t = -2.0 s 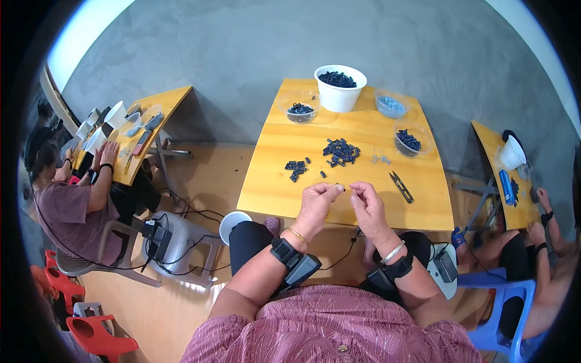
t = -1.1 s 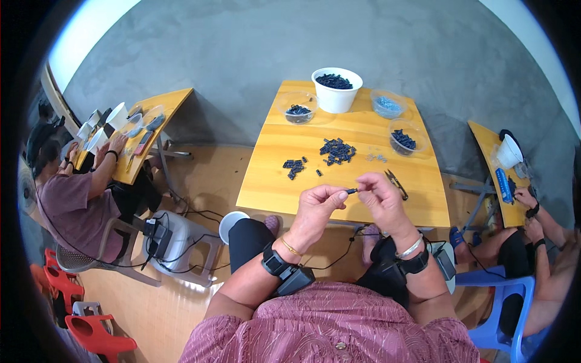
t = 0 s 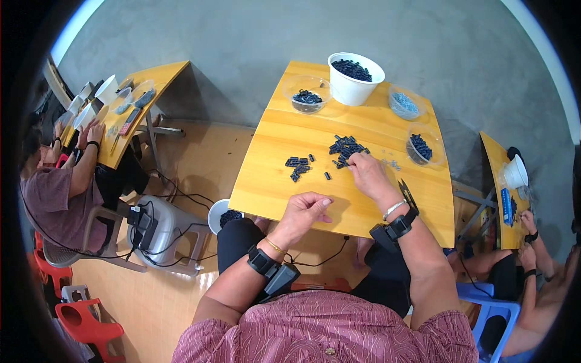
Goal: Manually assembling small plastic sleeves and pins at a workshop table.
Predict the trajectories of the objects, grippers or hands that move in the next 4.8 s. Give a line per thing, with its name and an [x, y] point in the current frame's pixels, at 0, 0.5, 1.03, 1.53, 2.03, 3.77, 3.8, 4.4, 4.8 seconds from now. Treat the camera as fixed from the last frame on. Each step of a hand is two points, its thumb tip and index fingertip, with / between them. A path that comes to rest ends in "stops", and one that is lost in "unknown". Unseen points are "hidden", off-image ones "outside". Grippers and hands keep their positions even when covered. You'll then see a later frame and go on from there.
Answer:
dark blue plastic sleeve: hidden [340, 193] [333, 207] [336, 207] [338, 206] [366, 236] [367, 236] [359, 230] [360, 231]
left hand: [326, 203]/[331, 205] [329, 200]/[333, 201] [329, 208]/[332, 207] [330, 209]/[334, 206] [333, 209]/[339, 206] [356, 241]/[362, 231] [356, 241]/[363, 232] [356, 239]/[365, 229] [354, 239]/[357, 231]
right hand: [351, 168]/[352, 166] [345, 198]/[346, 195] [386, 179]/[387, 178] [382, 152]/[385, 150] [383, 186]/[381, 185] [377, 238]/[379, 237] [377, 237]/[379, 237] [377, 236]/[378, 236] [374, 234]/[374, 234]

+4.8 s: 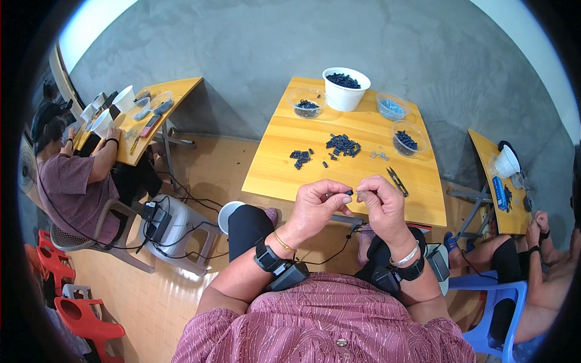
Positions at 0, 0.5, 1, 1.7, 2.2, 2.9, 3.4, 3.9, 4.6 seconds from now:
small pale pin: [357, 191] [351, 194] hidden hidden [350, 194] [346, 197] [346, 196] hidden hidden
left hand: [345, 200]/[347, 193] [345, 200]/[347, 197] [346, 203]/[348, 202] [346, 209]/[346, 208] [339, 198]/[342, 197] [341, 200]/[344, 199] [342, 199]/[345, 198] [337, 194]/[340, 192] [333, 194]/[336, 194]
right hand: [360, 192]/[360, 191] [355, 195]/[355, 194] [357, 199]/[353, 198] [357, 207]/[352, 204] [354, 196]/[352, 195] [352, 197]/[349, 195] [350, 196]/[348, 196] [345, 189]/[342, 189] [335, 202]/[336, 179]

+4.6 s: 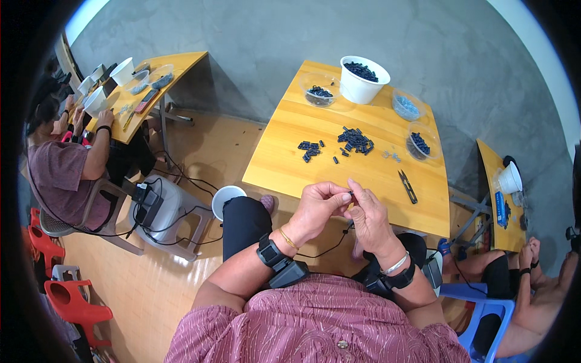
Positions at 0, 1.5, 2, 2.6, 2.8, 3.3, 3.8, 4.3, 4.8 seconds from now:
short dark blue plastic sleeve: hidden [367, 191] [370, 198] [363, 201] [361, 201] [360, 202] [364, 197] [360, 199] [360, 202]
right hand: [348, 208]/[351, 182] [371, 183]/[368, 188] [376, 196]/[373, 195] [368, 199]/[366, 199] [364, 200]/[363, 201] [362, 202]/[362, 204] [368, 196]/[367, 197] [364, 199]/[363, 201] [363, 201]/[362, 202]

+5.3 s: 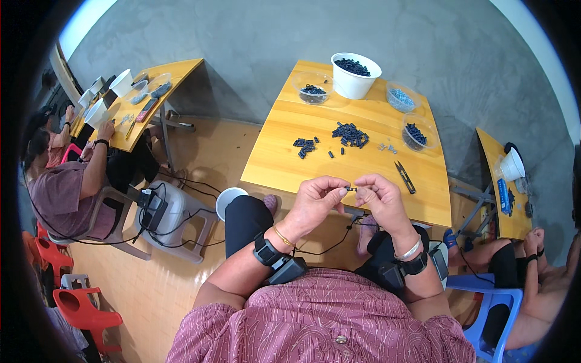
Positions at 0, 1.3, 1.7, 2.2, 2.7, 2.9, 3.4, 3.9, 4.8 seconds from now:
dark blue plastic sleeve: [349, 189] [346, 184] [347, 185] hidden hidden hidden hidden hidden [352, 173]
left hand: [342, 193]/[347, 188] [343, 189]/[343, 185] [343, 190]/[343, 186] [341, 194]/[337, 194] [341, 192]/[339, 192] [342, 190]/[340, 192] [340, 193]/[338, 195] [339, 190]/[338, 192] [349, 171]/[349, 180]
right hand: [359, 191]/[355, 186] [350, 188]/[348, 184] [352, 188]/[349, 182] [349, 167]/[343, 167] [350, 168]/[345, 168] [350, 167]/[346, 168] [347, 169]/[344, 172] [344, 167]/[344, 170] [355, 179]/[357, 174]

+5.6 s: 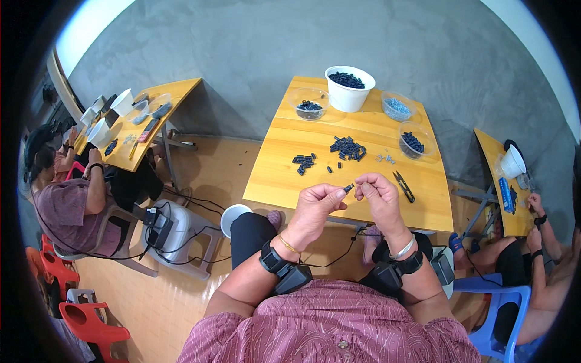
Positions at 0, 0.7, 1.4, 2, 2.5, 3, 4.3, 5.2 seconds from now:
dark blue plastic sleeve: hidden hidden [357, 158] [348, 173] [342, 180] [336, 187] [346, 202] [349, 207]
small pale pin: hidden hidden hidden hidden hidden hidden [361, 201] [352, 210]
left hand: [340, 192]/[343, 196] [333, 196]/[337, 200] [326, 194]/[328, 201] [327, 192]/[331, 198] [325, 187]/[331, 191] [336, 192]/[338, 190] [340, 210]/[344, 200] [344, 213]/[346, 207]
right hand: [360, 188]/[356, 184] [392, 170]/[391, 168] [359, 163]/[359, 158] [350, 179]/[351, 175] [341, 200]/[340, 193] [391, 153]/[391, 152] [363, 204]/[362, 201] [358, 211]/[355, 209]

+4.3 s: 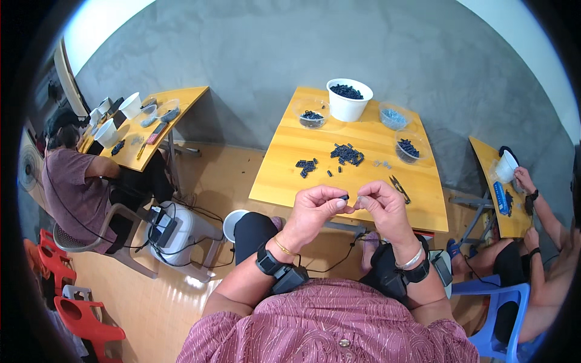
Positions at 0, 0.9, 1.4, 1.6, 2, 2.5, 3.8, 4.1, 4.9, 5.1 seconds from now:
dark blue plastic sleeve: [345, 197] [348, 202] [345, 203] [342, 206] [325, 197] [322, 195] [343, 199] stops
short dark blue plastic sleeve: hidden hidden hidden hidden hidden [349, 164] [349, 200] stops
left hand: [340, 204]/[344, 195] [343, 208]/[345, 202] [340, 207]/[342, 206] [336, 205]/[338, 205] [321, 200]/[322, 199] [318, 198]/[320, 198] [337, 203]/[342, 200] stops
right hand: [361, 199]/[359, 196] [356, 204]/[354, 202] [356, 210]/[354, 194] [344, 215]/[342, 195] [366, 173]/[366, 171] [353, 167]/[353, 166] [352, 201]/[352, 198] stops

